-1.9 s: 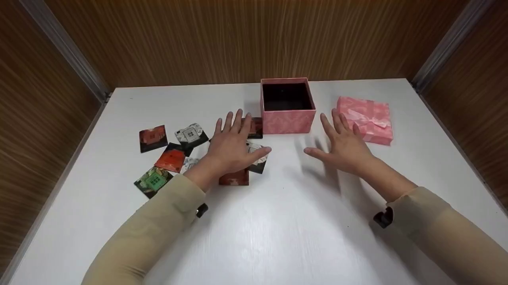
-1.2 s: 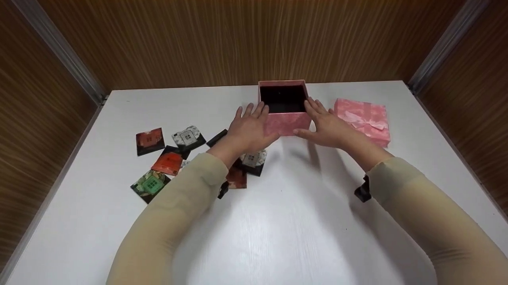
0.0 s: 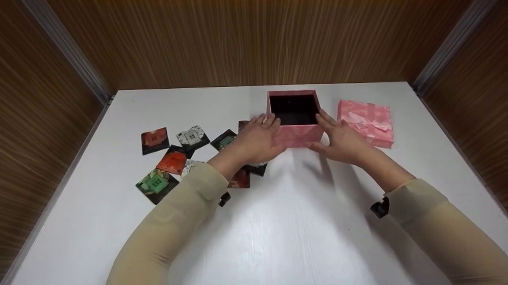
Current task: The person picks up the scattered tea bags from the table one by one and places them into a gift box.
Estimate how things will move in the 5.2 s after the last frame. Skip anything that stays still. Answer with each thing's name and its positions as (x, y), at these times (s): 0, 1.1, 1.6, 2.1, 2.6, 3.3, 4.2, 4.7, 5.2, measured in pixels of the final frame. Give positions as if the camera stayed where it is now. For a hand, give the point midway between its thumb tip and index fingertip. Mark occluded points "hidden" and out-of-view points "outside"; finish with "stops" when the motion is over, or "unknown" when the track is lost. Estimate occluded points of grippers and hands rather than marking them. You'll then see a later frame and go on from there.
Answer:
open pink gift box: (294, 119) (294, 139) (294, 148) (293, 157) (293, 164) stops
left hand: (287, 129) (286, 156) unknown
right hand: (316, 128) (317, 155) (319, 167) (319, 180) (320, 188) (320, 151) stops

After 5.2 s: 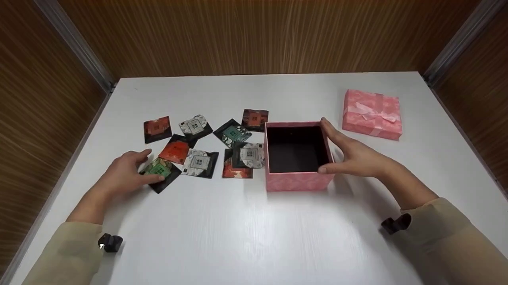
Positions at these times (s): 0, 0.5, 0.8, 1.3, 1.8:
light green tea bag: (161, 173) (161, 173) (161, 173) (148, 165) (160, 145)
left hand: (162, 161) (165, 164) (166, 163) (150, 151) (164, 133)

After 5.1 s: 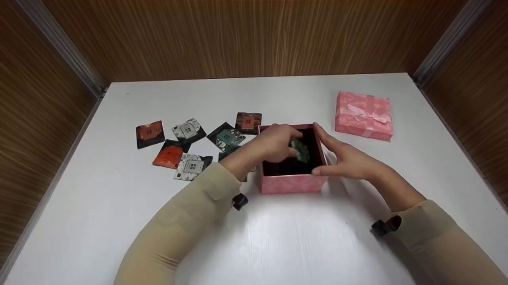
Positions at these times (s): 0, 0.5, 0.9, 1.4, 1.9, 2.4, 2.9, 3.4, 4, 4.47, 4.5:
dark red tea bag: (150, 134) (150, 134) (150, 134) (150, 134) (150, 134) (147, 132) (147, 131) (148, 132) (149, 132) (152, 122) (152, 121)
left hand: (305, 143) (267, 109) (197, 100) (156, 108) (146, 120) (147, 123) (148, 125) (150, 127) (151, 124) (155, 112) (156, 111)

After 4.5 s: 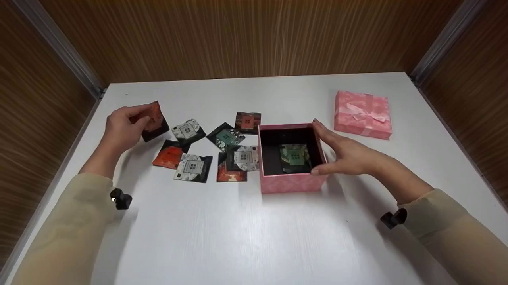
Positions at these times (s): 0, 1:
dark red tea bag: (153, 120) (237, 98)
left hand: (156, 111) (238, 105)

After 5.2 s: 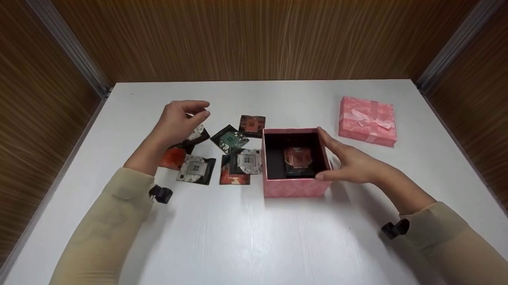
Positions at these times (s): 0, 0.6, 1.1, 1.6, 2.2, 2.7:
white and black tea bag: (198, 134) (198, 134) (193, 133) (192, 133) (192, 129) (200, 122)
left hand: (215, 108) (184, 121) (188, 126) (190, 129) (193, 124) (200, 110)

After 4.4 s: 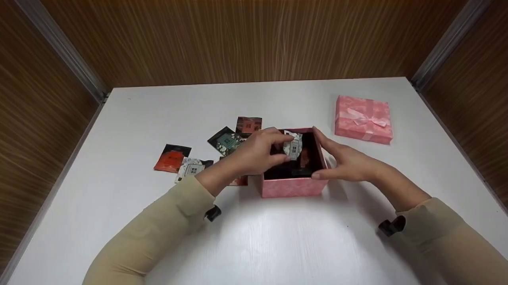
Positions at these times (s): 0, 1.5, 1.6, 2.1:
white and black tea bag: (292, 149) (299, 157) stops
left hand: (296, 147) (296, 160) (294, 158) (303, 143)

